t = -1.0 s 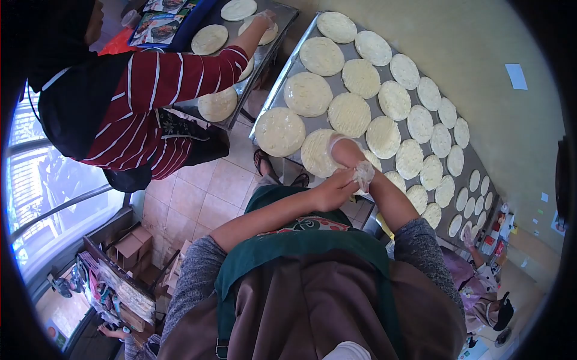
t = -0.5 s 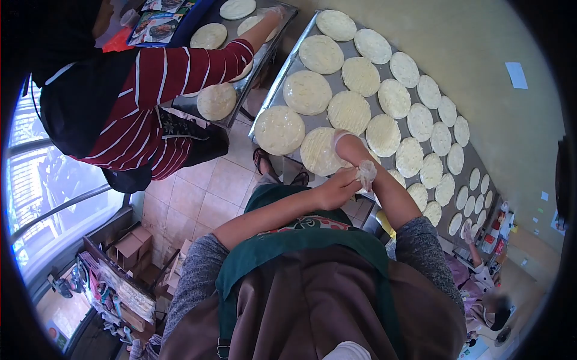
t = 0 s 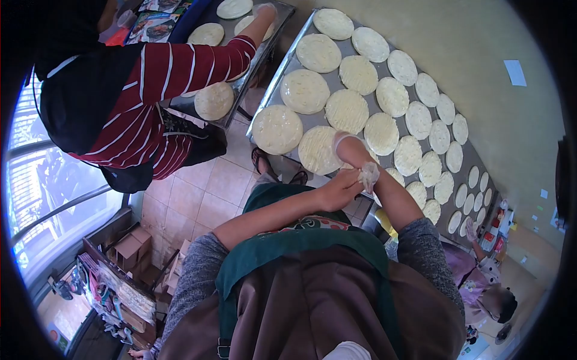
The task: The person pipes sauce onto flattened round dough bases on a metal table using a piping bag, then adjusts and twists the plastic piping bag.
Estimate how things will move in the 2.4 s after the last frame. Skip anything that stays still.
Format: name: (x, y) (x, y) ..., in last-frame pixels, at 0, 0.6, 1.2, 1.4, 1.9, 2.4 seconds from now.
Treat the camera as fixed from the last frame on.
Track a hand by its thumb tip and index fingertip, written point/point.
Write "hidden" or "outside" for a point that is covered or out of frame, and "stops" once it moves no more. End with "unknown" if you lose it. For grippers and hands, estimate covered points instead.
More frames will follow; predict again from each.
clear plastic piping bag: (369, 176) (372, 177) (370, 199) (372, 202) (367, 196) (361, 207)
left hand: (362, 187)/(366, 191) (367, 188)/(370, 191) (363, 208)/(364, 211) (364, 211)/(365, 211) (361, 207)/(364, 213) (356, 216)/(363, 219)
right hand: (337, 149)/(336, 148) (337, 155)/(337, 154) (339, 164)/(339, 166) (343, 158)/(341, 158) (336, 166)/(337, 165) (348, 178)/(342, 180)

